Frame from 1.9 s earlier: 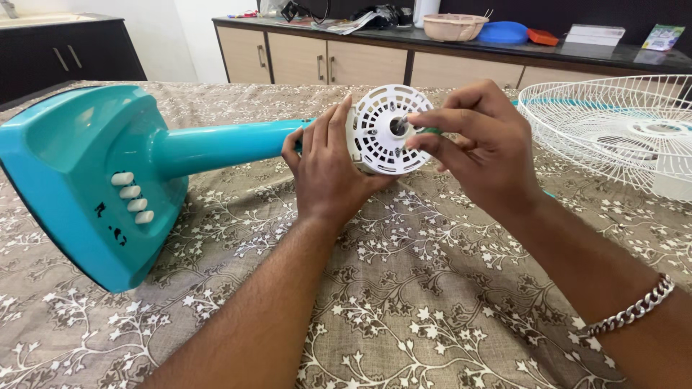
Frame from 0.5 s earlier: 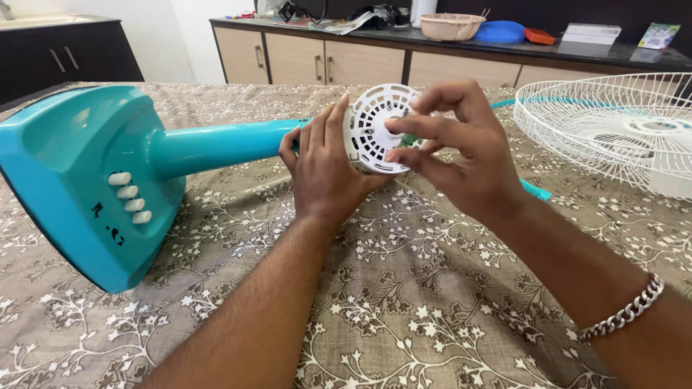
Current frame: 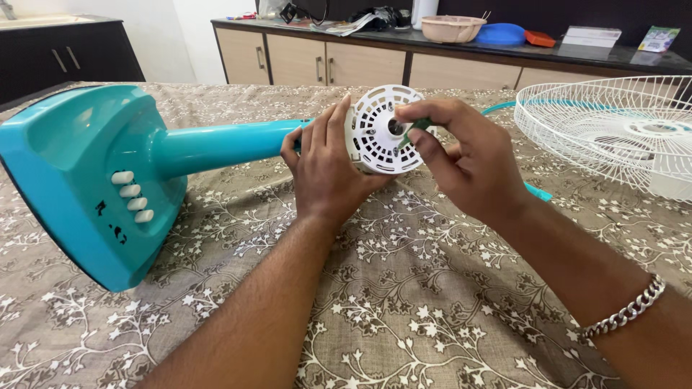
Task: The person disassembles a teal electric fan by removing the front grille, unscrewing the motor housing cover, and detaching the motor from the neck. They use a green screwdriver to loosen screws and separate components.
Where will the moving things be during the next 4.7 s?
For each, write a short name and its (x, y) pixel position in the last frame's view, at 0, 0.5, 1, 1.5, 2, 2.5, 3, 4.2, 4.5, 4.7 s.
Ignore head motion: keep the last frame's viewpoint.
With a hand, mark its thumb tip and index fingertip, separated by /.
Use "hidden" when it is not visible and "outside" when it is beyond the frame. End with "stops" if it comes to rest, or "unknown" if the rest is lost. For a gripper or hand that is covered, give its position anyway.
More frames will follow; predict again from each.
right hand: (412, 136)/(402, 112) (397, 149)/(395, 127) (406, 140)/(407, 118) (416, 140)/(402, 115) (408, 138)/(403, 105) (405, 142)/(400, 116) (400, 151)/(401, 124) (405, 144)/(397, 118) (403, 141)/(400, 110) (404, 144)/(395, 122)

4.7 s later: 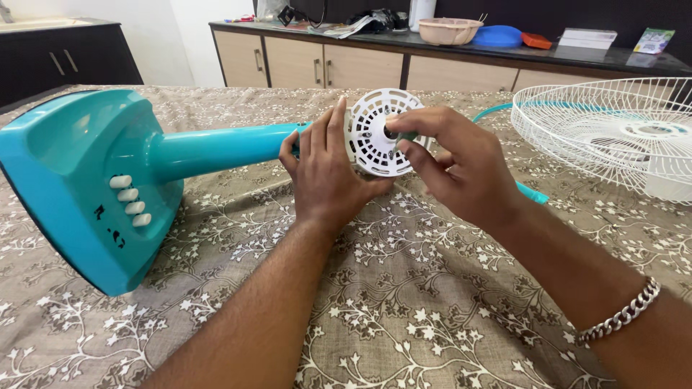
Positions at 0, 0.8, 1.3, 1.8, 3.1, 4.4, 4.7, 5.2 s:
teal table fan body with motor: (174, 157) (176, 157) (175, 156) (177, 156) (180, 155) (189, 152) (196, 150) (190, 153)
green screwdriver: (408, 136) (403, 140) (412, 137) hidden (449, 137) (467, 113) (444, 113) (418, 114)
round white slotted motor cover: (387, 132) (387, 132) (388, 131) (388, 131) (397, 149) (396, 172) stops
left hand: (391, 189)/(340, 99) (391, 187)/(340, 99) (390, 187)/(339, 98) (389, 189)/(338, 97) (397, 202)/(359, 113) (393, 150)/(380, 136) (399, 157)/(387, 133) (399, 156)/(391, 135)
right hand: (403, 147)/(394, 125) (406, 143)/(394, 123) (399, 151)/(396, 128) (398, 158)/(399, 140) (419, 141)/(431, 151) (488, 77)/(485, 80) (458, 82)/(458, 90) (417, 88)/(407, 98)

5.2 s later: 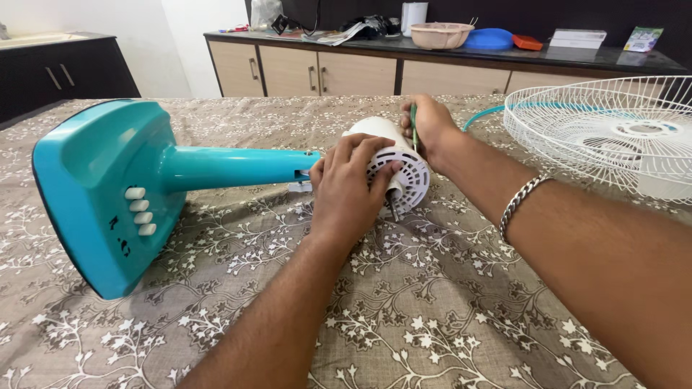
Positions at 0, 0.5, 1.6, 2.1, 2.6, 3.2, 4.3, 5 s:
green screwdriver: (414, 122) hidden (469, 139) (447, 181) hidden hidden hidden (452, 209)
round white slotted motor cover: (395, 182) (397, 181) (393, 192) (392, 186) (390, 196) (391, 200) (401, 209) (423, 150)
left hand: (397, 166)/(387, 145) (398, 163)/(387, 142) (402, 201)/(377, 189) (389, 173)/(369, 169) (389, 158)/(374, 172) (384, 199)/(381, 180) (381, 201)/(381, 182) (392, 167)/(394, 167)
right hand: (412, 97)/(402, 107) (400, 104)/(397, 112) (482, 113)/(465, 118) (440, 186)/(438, 167) (407, 180)/(420, 182) (410, 189)/(405, 185) (422, 187)/(406, 185) (449, 155)/(442, 145)

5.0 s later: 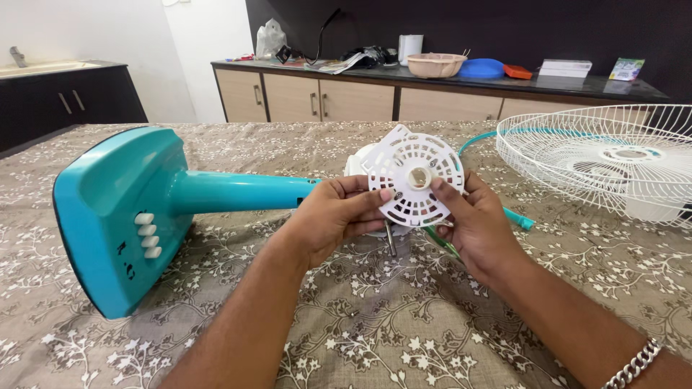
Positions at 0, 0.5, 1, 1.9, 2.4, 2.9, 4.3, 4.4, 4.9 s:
round white slotted motor cover: (415, 178) (416, 162) (376, 126) (328, 124) (328, 126) (328, 126) (331, 131) (331, 131) (349, 135)
left hand: (386, 194)/(389, 194) (394, 181)/(394, 180) (369, 160)/(363, 156) (323, 150)/(317, 148) (322, 150)/(317, 148) (323, 150)/(317, 150) (326, 155)/(321, 153) (325, 154)/(321, 153) (338, 159)/(333, 153)
right hand: (440, 183)/(433, 173) (423, 187)/(416, 191) (415, 195)/(417, 203) (409, 323)/(391, 313) (417, 373)/(389, 324) (534, 348)/(504, 304) (501, 256)/(513, 256) (486, 239)/(498, 240) (515, 167)/(510, 174)

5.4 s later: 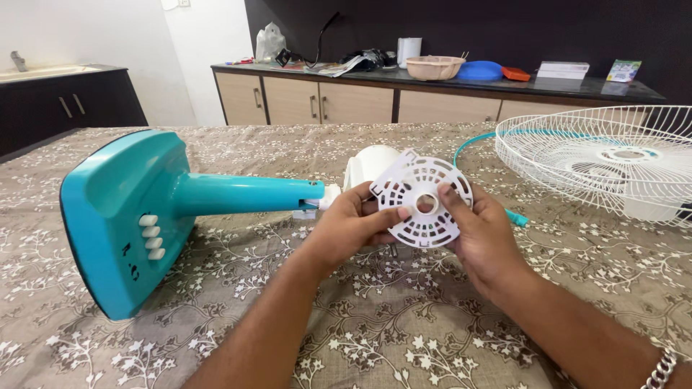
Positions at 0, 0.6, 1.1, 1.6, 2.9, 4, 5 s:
teal table fan body with motor: (201, 196) (201, 196) (201, 196) (201, 196) (201, 196) (199, 196) (194, 178)
round white slotted motor cover: (424, 201) (419, 215) (418, 219) (418, 219) (410, 194) (602, 158) (597, 181)
left hand: (402, 210)/(396, 195) (412, 200)/(407, 187) (414, 202)/(414, 196) (415, 205)/(412, 196) (399, 176)/(389, 170) (288, 180)/(286, 203) (286, 160)/(295, 169)
right hand: (449, 185)/(434, 188) (443, 199)/(434, 192) (442, 209)/(434, 194) (439, 205)/(439, 203) (485, 199)/(480, 199) (604, 153)/(622, 146) (412, 187)/(415, 186)

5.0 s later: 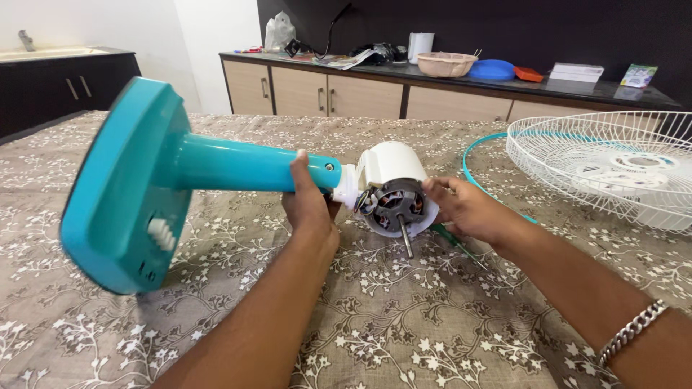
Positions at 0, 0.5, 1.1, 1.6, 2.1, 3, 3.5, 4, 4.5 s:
teal table fan body with motor: (205, 166) (206, 141) (195, 131) (205, 118) (196, 129) (193, 136) (200, 140) (194, 139) (206, 147)
green screwdriver: (454, 242) (454, 242) (454, 242) (454, 242) (454, 242) (454, 242) (454, 242) (438, 227) (428, 217)
white cylindrical motor housing: (394, 175) (405, 213) (397, 209) (395, 191) (386, 216) (655, 142) (643, 148) stops
left hand: (298, 152)/(306, 162) (257, 126)/(300, 134) (232, 116)/(281, 118) (236, 100)/(284, 110) (237, 129)/(288, 138) (249, 130)/(287, 126) (256, 129)/(290, 126) (252, 130)/(290, 137) (267, 143)/(289, 166)
right hand: (424, 185)/(426, 185) (455, 155)/(419, 167) (437, 174)/(413, 167) (414, 249)/(417, 156) (420, 257)/(414, 170) (634, 147)/(667, 109) (481, 211)/(495, 214) (426, 225)/(429, 237) (404, 218)/(401, 223)

